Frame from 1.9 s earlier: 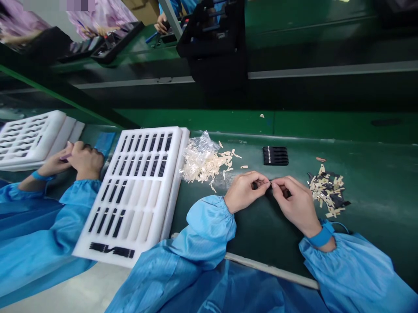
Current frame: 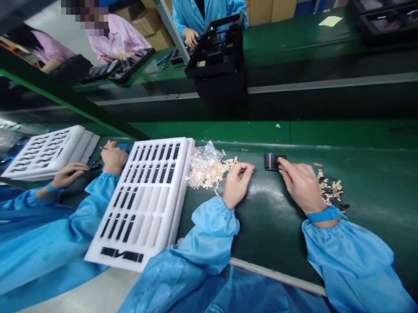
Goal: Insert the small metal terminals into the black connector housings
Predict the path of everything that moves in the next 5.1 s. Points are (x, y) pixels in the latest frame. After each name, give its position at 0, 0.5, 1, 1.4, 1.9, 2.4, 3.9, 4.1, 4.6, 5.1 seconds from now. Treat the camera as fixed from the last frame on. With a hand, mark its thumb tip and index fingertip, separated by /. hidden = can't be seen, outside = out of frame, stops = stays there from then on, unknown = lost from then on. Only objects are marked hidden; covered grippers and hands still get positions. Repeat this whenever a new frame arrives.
black connector housing: (276, 169) (271, 182) (273, 185) (273, 183) (273, 182) (273, 182) (269, 180) (270, 180) (272, 185) (272, 184)
small thin black insert strip: (285, 173) (282, 176) (279, 180) (279, 180) (279, 180) (280, 181) hidden hidden hidden hidden
left hand: (252, 166)/(251, 169) (268, 179)/(263, 177) (274, 189)/(272, 186) (274, 188)/(273, 184) (273, 188)/(273, 184) (274, 189)/(274, 184) (273, 182)/(266, 186) (272, 183)/(269, 184) (274, 191)/(271, 188) (271, 189)/(273, 185)
right hand: (283, 171)/(278, 159) (280, 180)/(287, 165) (275, 180)/(278, 180) (274, 182)/(277, 182) (274, 182)/(277, 183) (274, 182)/(277, 182) (286, 179)/(289, 174) (279, 183)/(279, 178) (278, 184)/(278, 186) (279, 185)/(280, 187)

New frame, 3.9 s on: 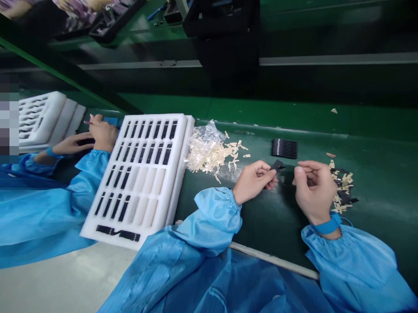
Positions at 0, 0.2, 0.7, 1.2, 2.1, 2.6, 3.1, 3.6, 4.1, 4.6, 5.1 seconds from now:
black connector housing: (276, 169) (277, 169) (278, 175) (279, 173) (280, 172) (285, 173) (291, 178) (291, 178) (291, 180) (289, 177) (292, 187)
left hand: (282, 172)/(271, 174) (280, 172)/(275, 173) (279, 181)/(276, 178) (277, 179)/(279, 175) (281, 178)/(281, 173) (284, 180)/(283, 175) (284, 183)/(278, 179) (282, 181)/(277, 179) (283, 183)/(279, 181) (282, 181)/(277, 179) (282, 188)/(278, 185)
right hand: (296, 169)/(299, 164) (287, 173)/(288, 168) (286, 174)/(286, 176) (287, 174)/(288, 177) (297, 169)/(298, 168) (288, 171)/(290, 176) (289, 176)/(286, 175) (301, 172)/(299, 172) (298, 172)/(297, 177) (295, 169)/(296, 172) (294, 179)/(283, 183)

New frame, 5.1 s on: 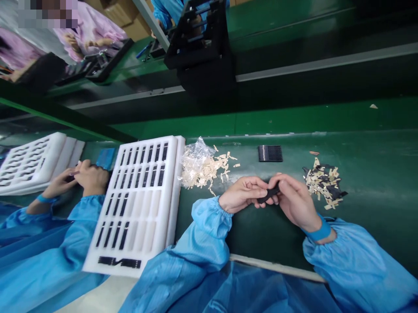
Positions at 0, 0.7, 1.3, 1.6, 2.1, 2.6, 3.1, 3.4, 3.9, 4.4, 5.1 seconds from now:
black connector housing: (269, 192) (266, 187) (264, 186) (286, 163) (314, 115) stops
black connector housing: (270, 161) (270, 161) (270, 161) (270, 161) (270, 161) (270, 161) (269, 161) (265, 174) (265, 175) (263, 171) (254, 174)
small thin black insert strip: hidden hidden hidden hidden hidden hidden hidden hidden hidden (315, 167) (265, 173)
left hand: (268, 193)/(267, 190) (265, 186)/(269, 185) (271, 185)/(269, 183) (265, 174)/(265, 180) (262, 171)/(266, 179) (259, 171)/(261, 174) (261, 173)/(263, 176) (262, 174)/(262, 167) (263, 173)/(260, 174) (261, 170)/(258, 171) (265, 175)/(260, 177)
right hand: (278, 182)/(269, 187) (274, 180)/(266, 178) (274, 175)/(270, 179) (291, 164)/(294, 165) (277, 161)/(275, 158) (278, 165)/(274, 162) (281, 165)/(277, 161) (275, 174)/(269, 173) (333, 165)/(333, 166) (319, 170)/(314, 168) (268, 173)/(266, 172)

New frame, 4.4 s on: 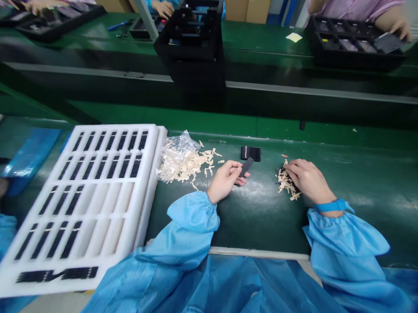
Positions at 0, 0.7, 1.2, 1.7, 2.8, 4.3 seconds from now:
black connector housing: (246, 168) (237, 171) (235, 169) (238, 176) (223, 166) (240, 176)
small thin black insert strip: (285, 168) (247, 170) (244, 177) (245, 174) (244, 174) (247, 179)
left hand: (245, 166)/(241, 168) (247, 171)/(242, 174) (244, 170)/(240, 173) (240, 179)/(244, 177) (236, 166)/(230, 158) (241, 179)/(244, 177)
right hand: (288, 170)/(284, 169) (250, 169)/(248, 169) (244, 177)/(244, 180) (248, 175)/(245, 177) (246, 178)/(249, 178) (249, 176)/(246, 178)

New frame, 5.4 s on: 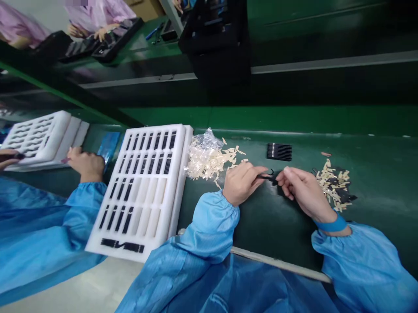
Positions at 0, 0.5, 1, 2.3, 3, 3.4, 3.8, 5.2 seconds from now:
black connector housing: (266, 177) (271, 177) (272, 174) (273, 172) (273, 171) (273, 171) (273, 171) (268, 172)
small thin black insert strip: (275, 182) (280, 177) (282, 170) (280, 169) (280, 169) (279, 169) (280, 168) hidden
left hand: (266, 177)/(265, 171) (273, 183)/(270, 173) (278, 178)/(275, 172) (277, 179)/(276, 172) (278, 178)/(275, 172) (278, 178)/(276, 172) (279, 178)/(276, 172) (276, 170)/(268, 173)
right hand: (283, 169)/(277, 181) (280, 173)/(282, 179) (280, 172)/(283, 173) (279, 173)/(280, 172) (279, 172)/(280, 172) (279, 172)/(280, 172) (279, 172)/(281, 171) (289, 173)/(285, 167)

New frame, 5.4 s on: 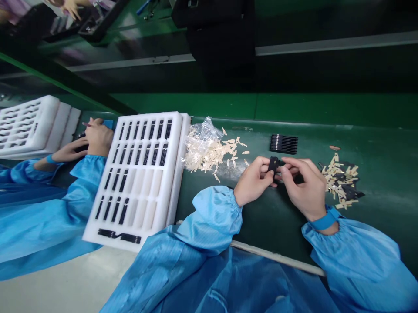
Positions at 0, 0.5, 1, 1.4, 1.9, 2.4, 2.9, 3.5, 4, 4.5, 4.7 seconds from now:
black connector housing: (272, 167) (276, 171) (278, 171) (277, 169) (274, 171) (278, 167) (280, 170) (280, 174) stops
right hand: (285, 168)/(283, 161) (284, 171)/(285, 173) (286, 173)/(287, 175) (283, 172)/(286, 174) (285, 168)/(287, 170) (287, 166)/(288, 167) (286, 168)/(290, 171) (290, 171)/(288, 174) (303, 165)/(304, 167) (297, 166)/(298, 170) (296, 165)/(297, 170)

